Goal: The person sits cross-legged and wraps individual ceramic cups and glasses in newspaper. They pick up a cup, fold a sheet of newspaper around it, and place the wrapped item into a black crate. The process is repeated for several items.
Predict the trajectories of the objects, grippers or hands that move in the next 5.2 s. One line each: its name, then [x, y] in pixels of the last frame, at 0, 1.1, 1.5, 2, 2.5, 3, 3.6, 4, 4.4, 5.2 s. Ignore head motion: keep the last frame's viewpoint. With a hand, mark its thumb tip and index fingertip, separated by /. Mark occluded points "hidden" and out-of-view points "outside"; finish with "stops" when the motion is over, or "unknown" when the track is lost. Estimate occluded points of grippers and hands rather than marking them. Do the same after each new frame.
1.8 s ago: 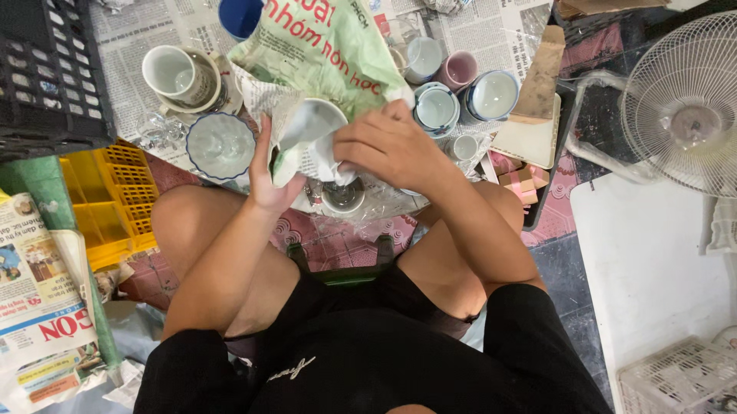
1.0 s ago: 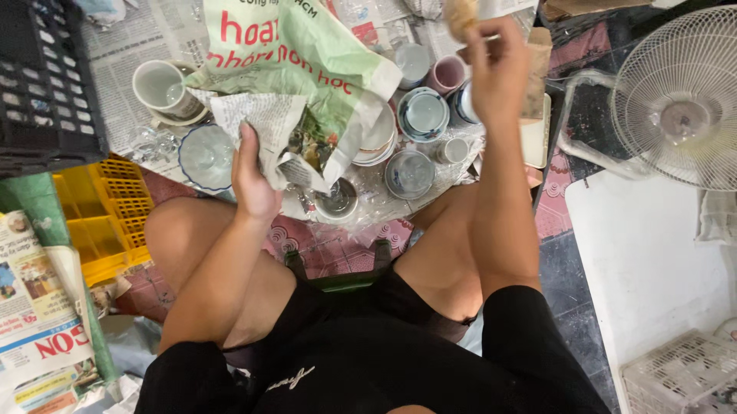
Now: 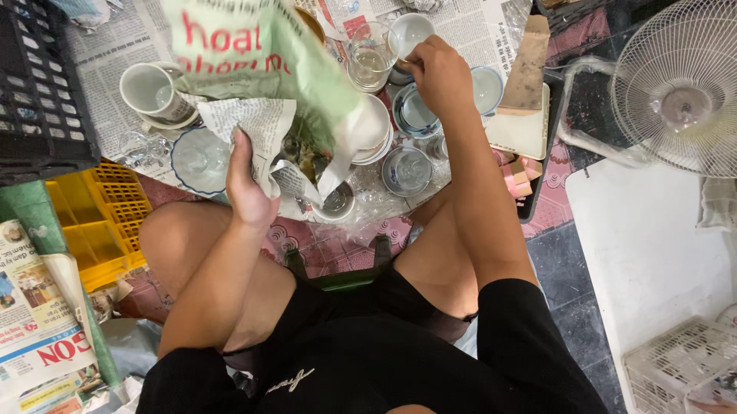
green-printed newspaper sheet: [267, 92] [307, 165] [364, 194] [341, 254] [356, 244] [346, 247] [336, 256] [340, 258] [333, 261] [326, 217]
white cup with orange pattern: [411, 37] [406, 55] [406, 55] [406, 55] hidden hidden hidden hidden hidden hidden
left hand: [235, 135]/[265, 116] [269, 154]/[292, 140] [324, 214]/[330, 180] [277, 256]/[296, 199] [322, 269]/[319, 226] [288, 232]/[288, 225] [305, 258]/[293, 233] [279, 246]/[289, 248] [257, 262]/[278, 242] [283, 227]/[281, 220]
right hand: [404, 64]/[413, 64] [341, 215]/[363, 114] [413, 182]/[400, 170] [394, 224]/[384, 217] [401, 199]/[397, 198] [389, 205]/[387, 209] [382, 214]/[378, 204] [398, 214]/[385, 220] [388, 215]/[384, 215] [372, 218]/[374, 208]

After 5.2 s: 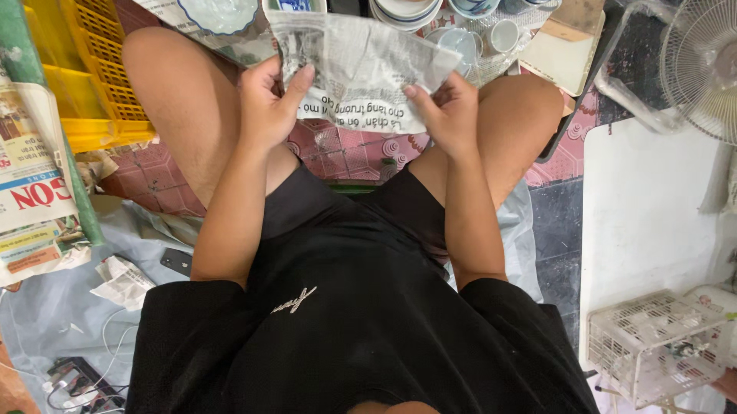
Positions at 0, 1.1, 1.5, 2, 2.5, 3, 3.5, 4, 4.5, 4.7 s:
green-printed newspaper sheet: [359, 75] [361, 117] [367, 137] [383, 132] [353, 121] [367, 94] [359, 96] [361, 114] [363, 114] [364, 119]
left hand: [310, 72]/[308, 66] [343, 102]/[330, 88] [358, 111]/[350, 105] [352, 114]/[340, 108] [342, 110]/[329, 113] [334, 86]/[318, 95] [329, 86]/[329, 77] [324, 90]/[328, 75] [309, 88]/[323, 91] [323, 92]/[330, 72]
right hand: [409, 91]/[414, 78] [391, 113]/[391, 102] [393, 102]/[387, 92] [433, 78]/[428, 79] [393, 110]/[398, 93] [380, 116]/[427, 43] [398, 89]/[394, 78] [407, 89]/[401, 76] [422, 96]/[405, 102] [424, 105]/[400, 98]

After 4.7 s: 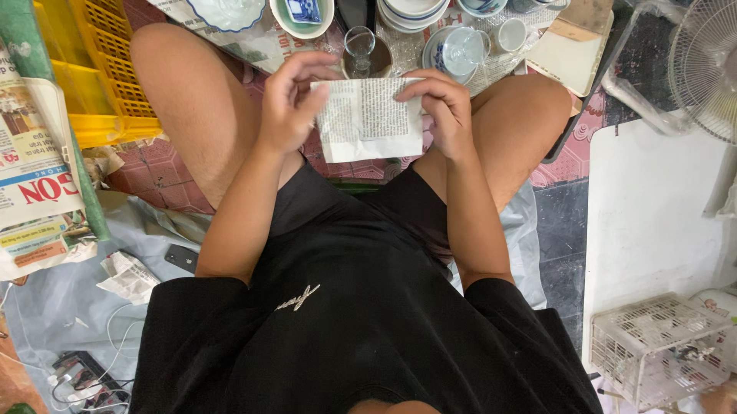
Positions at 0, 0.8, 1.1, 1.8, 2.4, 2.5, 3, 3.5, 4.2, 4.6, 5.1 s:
green-printed newspaper sheet: [368, 118] [368, 117] [369, 113] [366, 105] [365, 109] [366, 109] [370, 113] [366, 122] [361, 96] [363, 111] [365, 106]
left hand: [329, 91]/[336, 71] [354, 114]/[354, 105] [350, 107]/[349, 94] [340, 95]/[339, 82] [323, 103]/[338, 104] [326, 103]/[340, 104] [212, 65]/[309, 30] [355, 108]/[356, 96] [347, 98]/[345, 88] [343, 109]/[357, 100] [345, 121]/[356, 95]
right hand: [430, 105]/[405, 98] [394, 101]/[397, 90] [405, 86]/[407, 70] [389, 97]/[388, 83] [408, 93]/[394, 90] [398, 100]/[394, 88] [389, 100]/[399, 62] [381, 99]/[378, 84] [374, 104]/[372, 94] [381, 104]/[374, 91] [375, 107]/[382, 71]

